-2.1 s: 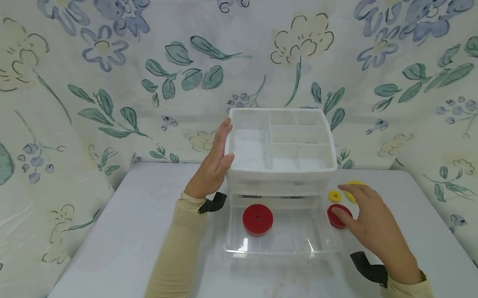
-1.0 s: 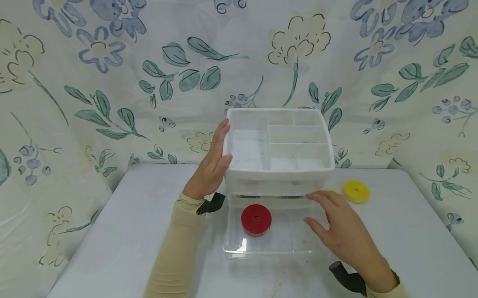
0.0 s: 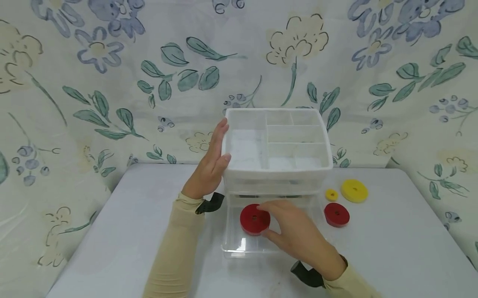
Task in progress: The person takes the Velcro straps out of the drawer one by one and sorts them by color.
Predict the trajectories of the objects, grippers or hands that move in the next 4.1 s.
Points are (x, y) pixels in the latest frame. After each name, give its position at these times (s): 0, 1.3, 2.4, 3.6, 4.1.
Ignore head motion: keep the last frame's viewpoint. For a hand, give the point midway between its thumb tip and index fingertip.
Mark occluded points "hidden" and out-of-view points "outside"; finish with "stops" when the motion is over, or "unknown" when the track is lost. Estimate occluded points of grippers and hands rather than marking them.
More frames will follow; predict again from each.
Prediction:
large red Velcro roll: (255, 219) (255, 221) (264, 217) (286, 214) (300, 211)
right hand: (248, 220) (240, 223) (250, 219) (270, 216) (284, 213)

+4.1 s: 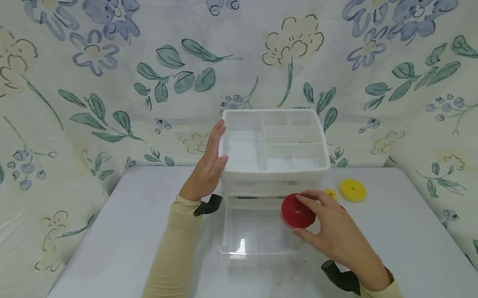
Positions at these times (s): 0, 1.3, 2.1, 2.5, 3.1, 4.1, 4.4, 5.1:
large red Velcro roll: (298, 211) (335, 201) (348, 196) (351, 197) (355, 198) (358, 205) (359, 207) (358, 211)
right hand: (282, 214) (317, 200) (329, 195) (333, 197) (339, 200) (345, 206) (345, 207) (345, 211)

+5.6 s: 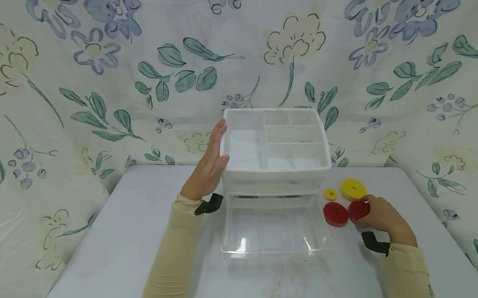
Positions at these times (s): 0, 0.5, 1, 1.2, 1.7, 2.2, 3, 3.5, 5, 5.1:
right hand: (345, 212) (346, 204) (338, 196) (333, 193) (320, 192) (309, 201) (294, 229) (301, 242) (294, 257) (295, 256)

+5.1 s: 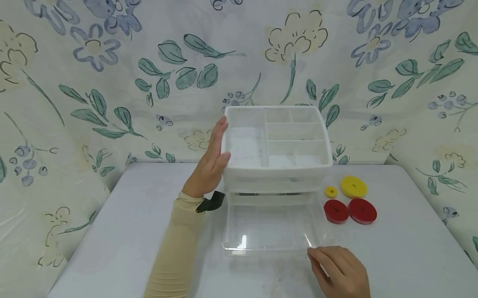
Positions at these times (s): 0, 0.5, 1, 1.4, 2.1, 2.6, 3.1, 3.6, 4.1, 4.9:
clear plastic drawer: (278, 226) (279, 224) (280, 223) (279, 221) (275, 216) (274, 210) (274, 207) (274, 203) stops
right hand: (296, 253) (294, 247) (295, 240) (294, 239) (280, 228) (273, 220) (271, 212) (270, 206) (269, 200) (269, 202)

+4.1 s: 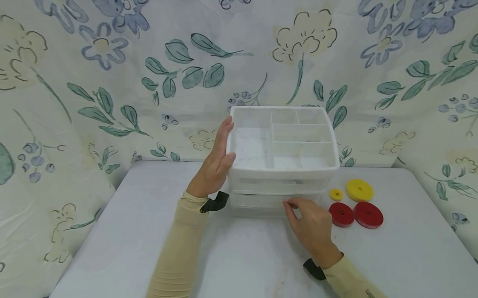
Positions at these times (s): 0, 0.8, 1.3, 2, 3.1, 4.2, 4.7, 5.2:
right hand: (274, 201) (273, 203) (272, 212) (265, 215) (259, 212) (260, 210) (260, 217) (260, 221)

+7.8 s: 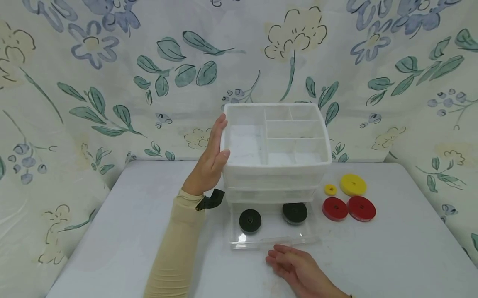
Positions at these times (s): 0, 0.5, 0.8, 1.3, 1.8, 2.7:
right hand: (263, 247) (269, 238) (277, 228) (278, 214) (274, 217) (272, 219)

